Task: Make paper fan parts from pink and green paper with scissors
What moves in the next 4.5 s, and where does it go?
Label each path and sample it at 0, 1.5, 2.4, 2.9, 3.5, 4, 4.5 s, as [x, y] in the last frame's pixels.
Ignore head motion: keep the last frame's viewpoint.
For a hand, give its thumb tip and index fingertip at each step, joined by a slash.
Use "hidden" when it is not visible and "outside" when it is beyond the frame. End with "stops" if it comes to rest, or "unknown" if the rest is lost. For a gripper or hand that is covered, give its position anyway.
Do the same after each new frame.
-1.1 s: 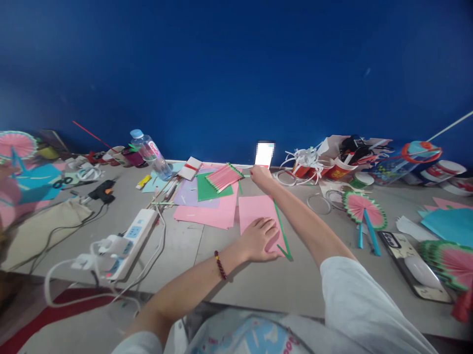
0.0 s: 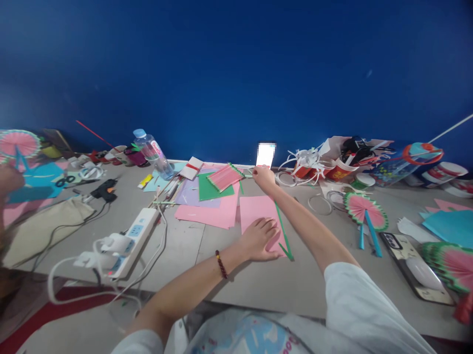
pink paper sheet with green edge: [262, 222] [263, 224] [260, 221] [266, 235] [285, 266] [274, 257] [283, 257]
light green paper strip: hidden [249, 173] [299, 254] [318, 272] [294, 231] [290, 233] [287, 224]
left hand: [282, 257]/[281, 231] [283, 257]/[281, 232] [285, 257]/[283, 233] [290, 262]/[283, 238] [297, 287]/[291, 262] [267, 264]/[269, 241] [291, 283]/[286, 247]
right hand: [256, 174]/[254, 175] [255, 173]/[251, 173] [292, 249]/[285, 253] [307, 279]/[307, 281] [265, 227]/[268, 232] [267, 228]/[271, 234] [271, 225]/[275, 229]

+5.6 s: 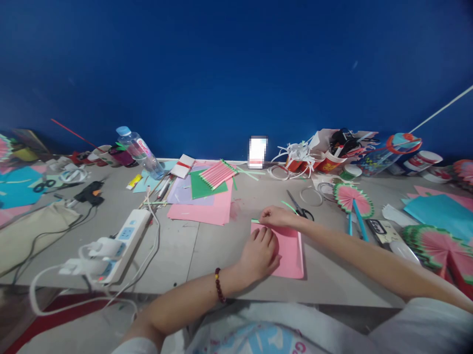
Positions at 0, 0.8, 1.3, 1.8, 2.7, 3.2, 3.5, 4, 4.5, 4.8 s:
pink paper sheet with green edge: [279, 251] [278, 249] [279, 249] [275, 234] [271, 231] stops
light green paper strip: [273, 213] [274, 211] [274, 212] [269, 203] [265, 201] stops
left hand: [280, 257]/[276, 237] [278, 254]/[274, 235] [278, 254]/[275, 236] [272, 238]/[270, 223] stops
right hand: [261, 222]/[263, 225] [260, 220]/[263, 223] [261, 222]/[262, 225] [257, 212]/[259, 214] [254, 208]/[258, 211] [253, 208]/[256, 211] [252, 208]/[256, 209] [251, 207]/[254, 208] [254, 208]/[256, 211] [255, 208]/[257, 211]

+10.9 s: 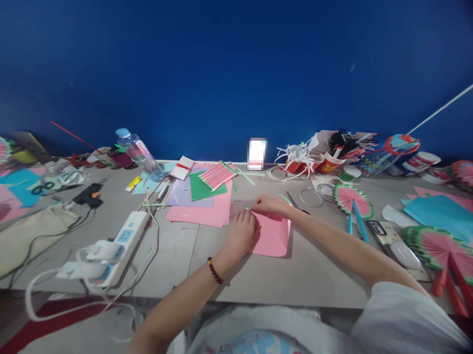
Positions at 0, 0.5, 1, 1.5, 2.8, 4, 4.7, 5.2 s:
right hand: [251, 210]/[261, 212] [261, 211]/[266, 214] [262, 211]/[271, 215] [263, 212]/[271, 214] [264, 211]/[271, 214] [273, 213]/[281, 216] [270, 214]/[281, 218] [275, 214]/[283, 217]

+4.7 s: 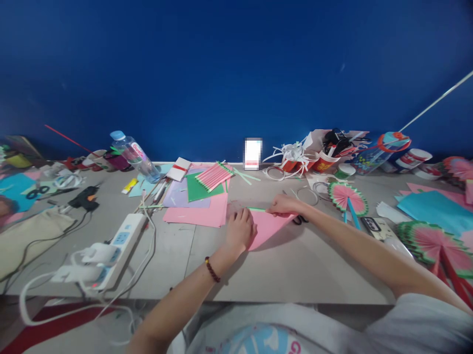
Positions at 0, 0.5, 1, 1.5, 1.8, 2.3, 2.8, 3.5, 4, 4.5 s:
pink paper sheet with green edge: [266, 227] [266, 227] [266, 228] [265, 228] [265, 228] [266, 230] [269, 235] [274, 222] stops
light green paper strip: [263, 210] [264, 211] [264, 211] [264, 210] [264, 211] [265, 211] [263, 211] [251, 210] stops
left hand: [255, 224]/[252, 213] [254, 224]/[252, 213] [254, 224]/[252, 214] [255, 224]/[252, 213] [254, 224]/[251, 213] [253, 225]/[252, 211] [249, 234]/[246, 223] [264, 239]/[264, 230] [266, 239]/[265, 227] [266, 239]/[266, 225]

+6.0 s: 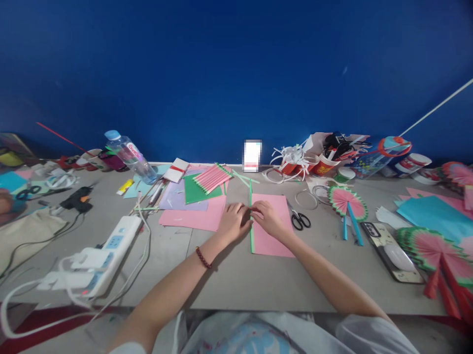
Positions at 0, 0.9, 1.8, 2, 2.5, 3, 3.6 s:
right hand: [252, 213]/[250, 213] [257, 218]/[255, 219] [257, 221]/[255, 223] [257, 219]/[257, 221] [254, 213]/[254, 214] stops

